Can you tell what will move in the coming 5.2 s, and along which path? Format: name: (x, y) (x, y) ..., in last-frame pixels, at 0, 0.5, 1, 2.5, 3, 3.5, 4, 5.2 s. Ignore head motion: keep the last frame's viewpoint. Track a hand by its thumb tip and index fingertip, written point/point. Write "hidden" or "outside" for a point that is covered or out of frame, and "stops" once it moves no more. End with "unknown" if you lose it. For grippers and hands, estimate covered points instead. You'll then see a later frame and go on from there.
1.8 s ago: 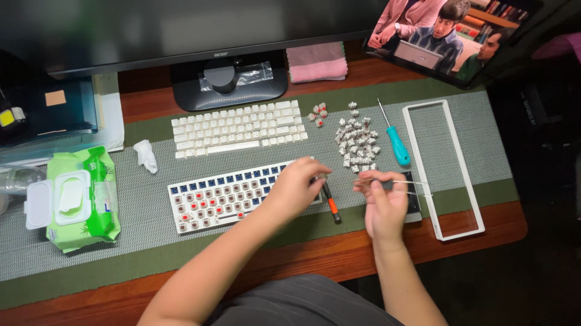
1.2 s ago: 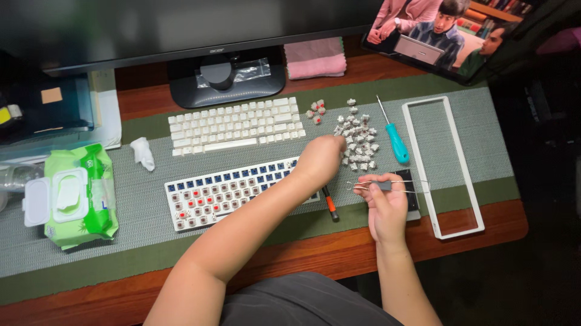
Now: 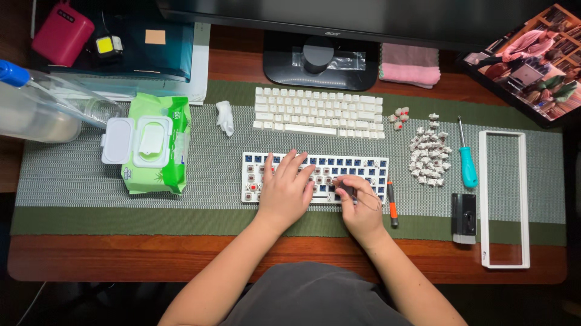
wire switch puller with dark handle: (348, 189) (345, 188) (344, 186) (457, 196) (462, 205) (386, 207) (354, 184) (342, 179)
left hand: (311, 183)/(311, 167) (312, 183)/(312, 167) (312, 184)/(312, 168) (373, 210)/(377, 206) (399, 178)/(409, 174) (361, 220)/(364, 211) (318, 192)/(308, 162) (318, 192)/(310, 161)
right hand: (340, 190)/(344, 182) (332, 188)/(340, 177) (333, 186)/(339, 178) (455, 193)/(453, 194) (462, 201)/(461, 201) (375, 209)/(381, 203) (340, 183)/(343, 174) (332, 180)/(336, 169)

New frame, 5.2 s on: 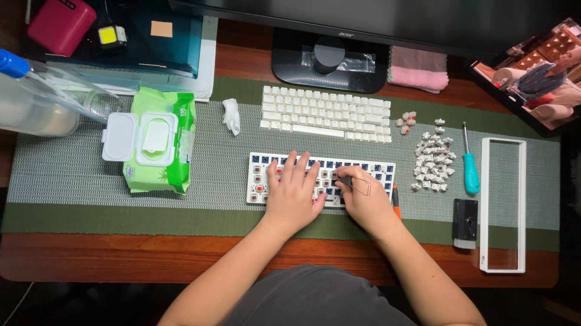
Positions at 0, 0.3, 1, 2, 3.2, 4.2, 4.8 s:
wire switch puller with dark handle: (348, 182) (349, 180) (386, 203) (443, 204) (437, 203) (458, 200) (346, 197)
small white keyboard switch: hidden (336, 175) (348, 194) (403, 192) (404, 180) (421, 188) (421, 188)
left hand: (323, 195)/(316, 164) (323, 194)/(316, 163) (348, 200)/(354, 187) (406, 199)/(408, 184) (408, 186)/(402, 176) (399, 212)/(409, 207) (315, 201)/(312, 183)
right hand: (338, 183)/(342, 172) (337, 177)/(345, 172) (363, 204)/(381, 198) (434, 200)/(439, 196) (440, 214)/(440, 210) (467, 201)/(467, 195) (332, 196)/(339, 190)

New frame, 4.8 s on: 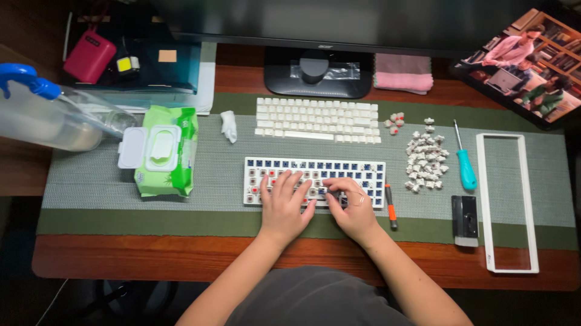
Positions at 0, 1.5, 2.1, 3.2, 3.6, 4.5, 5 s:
wire switch puller with dark handle: (341, 196) (328, 189) (354, 200) (440, 213) (433, 205) (419, 204) (429, 207)
small white keyboard switch: hidden hidden (327, 192) (401, 200) (395, 194) (387, 191) (384, 186)
left hand: (312, 200)/(308, 183) (311, 198)/(307, 182) (319, 200)/(320, 182) (398, 205)/(402, 197) (392, 200)/(395, 189) (390, 199)/(393, 181) (386, 191)/(390, 182)
right hand: (328, 195)/(333, 189) (322, 185)/(325, 180) (337, 201)/(351, 197) (424, 212)/(440, 209) (418, 204)/(432, 200) (395, 199)/(398, 194) (406, 203)/(411, 201)

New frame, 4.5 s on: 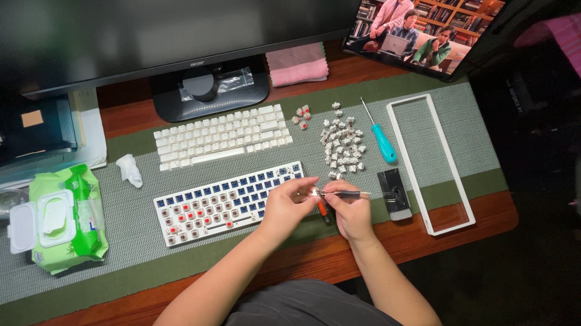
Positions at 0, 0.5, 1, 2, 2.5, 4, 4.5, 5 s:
wire switch puller with dark handle: (349, 195) (356, 196) (395, 184) (303, 198) (261, 202) (257, 191) (260, 193) (260, 186)
left hand: (318, 199)/(318, 180) (313, 191)/(316, 181) (347, 183)/(347, 182) (237, 220)/(241, 214) (233, 219)/(214, 196) (234, 217)/(217, 195) stops
right hand: (326, 196)/(327, 190) (335, 198)/(338, 195) (380, 183)/(382, 174) (294, 204)/(296, 193) (254, 203)/(254, 195) (251, 192)/(247, 187) (249, 195)/(250, 187) (251, 190)/(252, 180)

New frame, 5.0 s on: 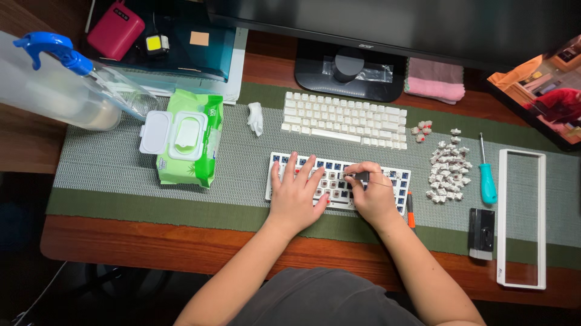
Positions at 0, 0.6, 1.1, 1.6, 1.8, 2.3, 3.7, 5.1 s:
wire switch puller with dark handle: (361, 177) (398, 206) (439, 222) (454, 232) (473, 232) (476, 230) (353, 198) (388, 213)
small white keyboard switch: hidden (364, 198) (400, 212) (407, 213) hidden hidden hidden hidden
left hand: (325, 195)/(321, 168) (360, 202)/(365, 190) (400, 215)/(401, 207) (408, 213)/(410, 209) (407, 203)/(409, 198) (418, 185)/(425, 181) (327, 202)/(314, 170) (349, 202)/(353, 189)
right hand: (348, 177)/(357, 169) (378, 208)/(395, 200) (418, 217)/(434, 216) (432, 224)/(449, 226) (455, 222)/(472, 224) (459, 222)/(474, 223) (339, 193)/(341, 187) (368, 212)/(386, 205)

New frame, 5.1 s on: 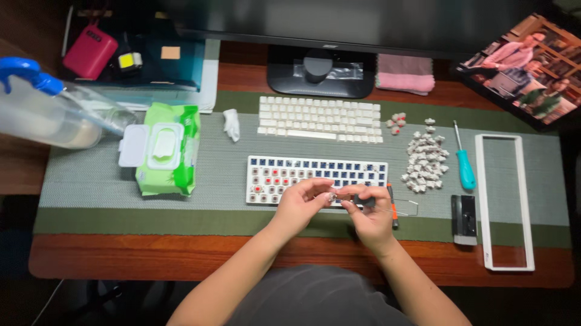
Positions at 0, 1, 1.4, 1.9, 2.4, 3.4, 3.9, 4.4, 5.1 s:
wire switch puller with dark handle: (365, 202) (462, 217) (477, 217) (473, 213) (377, 194) (325, 179) (321, 176) (322, 177) (368, 188)
small white keyboard switch: (332, 197) (403, 199) (412, 196) (422, 193) stops
left hand: (328, 196)/(331, 183) (408, 199)/(409, 194) (429, 193)/(427, 193) (416, 188)/(427, 182) (302, 199)/(294, 180) (302, 200)/(284, 172) (302, 199)/(284, 172) (303, 200)/(285, 172) (333, 190)/(335, 181)
right hand: (346, 203)/(362, 195) (442, 209)/(463, 211) (460, 207)/(477, 209) (457, 205)/(474, 203) (362, 199)/(373, 190) (312, 179)/(312, 170) (309, 175)/(312, 170) (311, 174)/(317, 169) (349, 191)/(364, 183)

